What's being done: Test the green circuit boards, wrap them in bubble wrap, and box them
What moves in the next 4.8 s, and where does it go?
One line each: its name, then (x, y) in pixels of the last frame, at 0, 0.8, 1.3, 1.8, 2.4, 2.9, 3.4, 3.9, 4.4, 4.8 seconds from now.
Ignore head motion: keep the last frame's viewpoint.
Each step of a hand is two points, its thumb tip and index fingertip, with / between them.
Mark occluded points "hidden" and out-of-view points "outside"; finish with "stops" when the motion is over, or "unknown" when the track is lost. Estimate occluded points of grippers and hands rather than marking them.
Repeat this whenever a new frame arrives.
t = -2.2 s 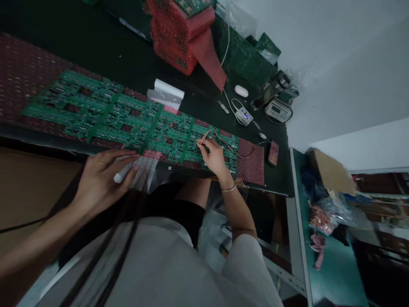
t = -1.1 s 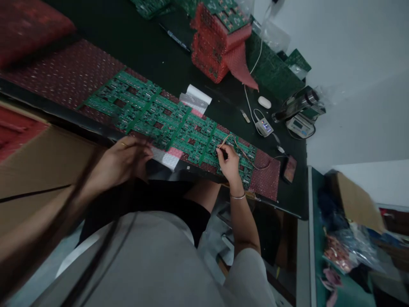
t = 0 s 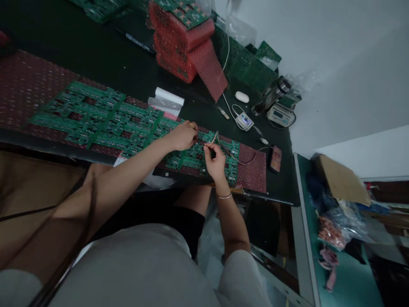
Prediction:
wired test connector: (204, 144) (187, 118) (185, 120) (182, 120) (183, 121) (184, 120) (184, 120) (186, 117) (187, 130) (181, 133)
white label strip: (135, 169) (135, 169) (124, 176) (123, 174) (126, 177) (131, 176) (130, 174) stops
left hand: (193, 140)/(194, 141) (141, 159)/(152, 151) (108, 173)/(120, 165) (106, 169)/(116, 169) (109, 171)/(115, 168) (120, 170)/(128, 170) unknown
right hand: (206, 146)/(204, 147) (183, 116)/(185, 120) (182, 118)/(185, 122) (182, 119)/(185, 123) (181, 120)/(185, 123) (182, 119)/(185, 120) (183, 118)/(184, 120) (183, 114)/(185, 118) (186, 130)/(187, 132) (181, 134)/(182, 136)

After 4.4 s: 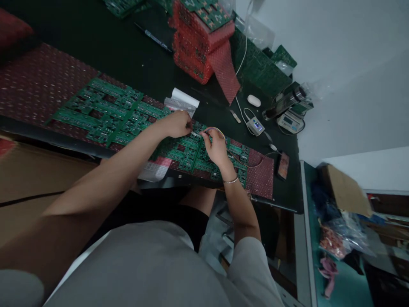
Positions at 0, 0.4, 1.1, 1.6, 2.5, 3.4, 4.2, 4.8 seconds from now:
wired test connector: (202, 133) (195, 135) (193, 143) (187, 149) (189, 146) (184, 169) (179, 139) (177, 141)
right hand: (201, 132)/(201, 135) (196, 136)/(195, 138) (193, 143)/(193, 147) (184, 149)/(187, 151) (187, 148)/(187, 148) (183, 172)/(180, 169) (177, 141)/(175, 140) (174, 139)/(178, 141)

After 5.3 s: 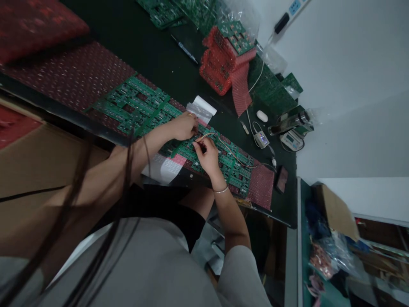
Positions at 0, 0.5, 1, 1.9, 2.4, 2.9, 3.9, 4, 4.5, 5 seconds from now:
wired test connector: (195, 142) (194, 142) (205, 128) (188, 109) (189, 109) (190, 109) (195, 109) (195, 109) (197, 109) (179, 122)
green circuit board panel: (166, 118) (166, 118) (166, 118) (166, 118) (166, 118) (166, 118) (166, 118) (166, 118) (169, 127) (166, 127)
left hand: (193, 133)/(194, 134) (188, 132)/(198, 131) (184, 143)/(190, 135) (148, 165)/(159, 157) (167, 171)/(171, 172) (164, 157)/(166, 160) (183, 119)/(183, 122) (183, 120)/(183, 122) (179, 133)/(184, 124) (163, 125)/(169, 115)
right hand: (194, 142)/(195, 144) (193, 142)/(195, 144) (203, 127)/(205, 130) (186, 109)/(187, 114) (188, 109)/(188, 114) (188, 109)/(188, 113) (194, 106)/(194, 114) (194, 106)/(194, 114) (196, 106)/(196, 113) (176, 121)/(177, 128)

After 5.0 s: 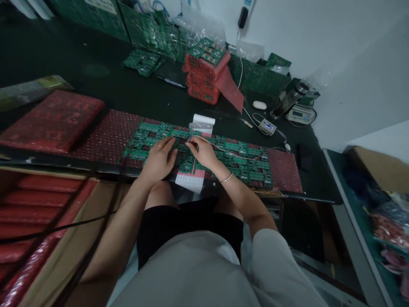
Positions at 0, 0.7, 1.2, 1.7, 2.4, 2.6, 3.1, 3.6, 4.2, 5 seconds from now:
wired test connector: (187, 142) (183, 152) (184, 152) (184, 152) (186, 152) (184, 168) (186, 165) (177, 144) (174, 146) (172, 150)
left hand: (176, 149)/(178, 139) (171, 178)/(174, 171) (197, 187)/(199, 187) unknown
right hand: (184, 142)/(187, 147) (180, 154)/(183, 156) (180, 152)/(184, 155) (180, 152)/(184, 155) (184, 154)/(183, 156) (183, 172)/(182, 171) (183, 165)/(184, 167) (176, 145)/(174, 147) (175, 147)/(172, 150) (173, 148)/(171, 151)

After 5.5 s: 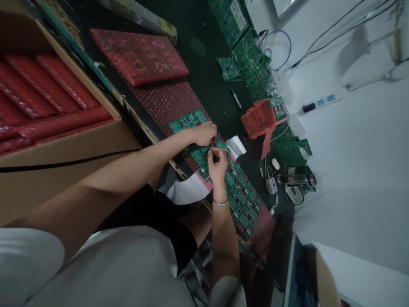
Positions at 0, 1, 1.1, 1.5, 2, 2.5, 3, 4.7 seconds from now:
wired test connector: (210, 151) (217, 150) (221, 152) (223, 149) (224, 146) (222, 149) (221, 151) (233, 148)
green circuit board panel: (228, 177) (228, 177) (228, 177) (228, 177) (228, 177) (228, 177) (228, 177) (217, 174)
left hand: (211, 142)/(211, 144) (206, 143)/(212, 146) (205, 147)/(211, 147) (207, 150)/(211, 147) (193, 184)/(200, 181) (183, 185)/(197, 183) (192, 182)/(193, 180) unknown
right hand: (211, 151)/(210, 152) (219, 151)/(218, 152) (224, 151)/(222, 152) (229, 149)/(225, 152) (229, 147)/(229, 142) (228, 149)/(223, 148) (227, 150)/(223, 150) (266, 228)/(263, 222)

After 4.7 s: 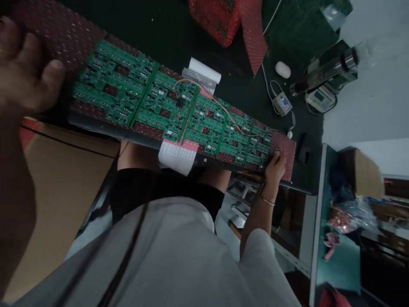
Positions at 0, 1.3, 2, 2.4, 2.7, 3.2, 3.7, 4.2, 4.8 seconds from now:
white label strip: (177, 157) (192, 150) (194, 152) (191, 149) (186, 152) (186, 157) (186, 155) (189, 151) (186, 160)
small cream-handled knife: hidden hidden (205, 134) (201, 140) (191, 135) (188, 130) (187, 129) (185, 133) (185, 134)
green circuit board panel: (115, 84) (138, 58) stops
green circuit board panel: (166, 106) (185, 82) stops
green circuit board panel: (206, 125) (218, 102) stops
green circuit board panel: (236, 138) (245, 118) stops
green circuit board panel: (259, 148) (265, 129) stops
long red bubble wrap sheet: (165, 113) (185, 88) stops

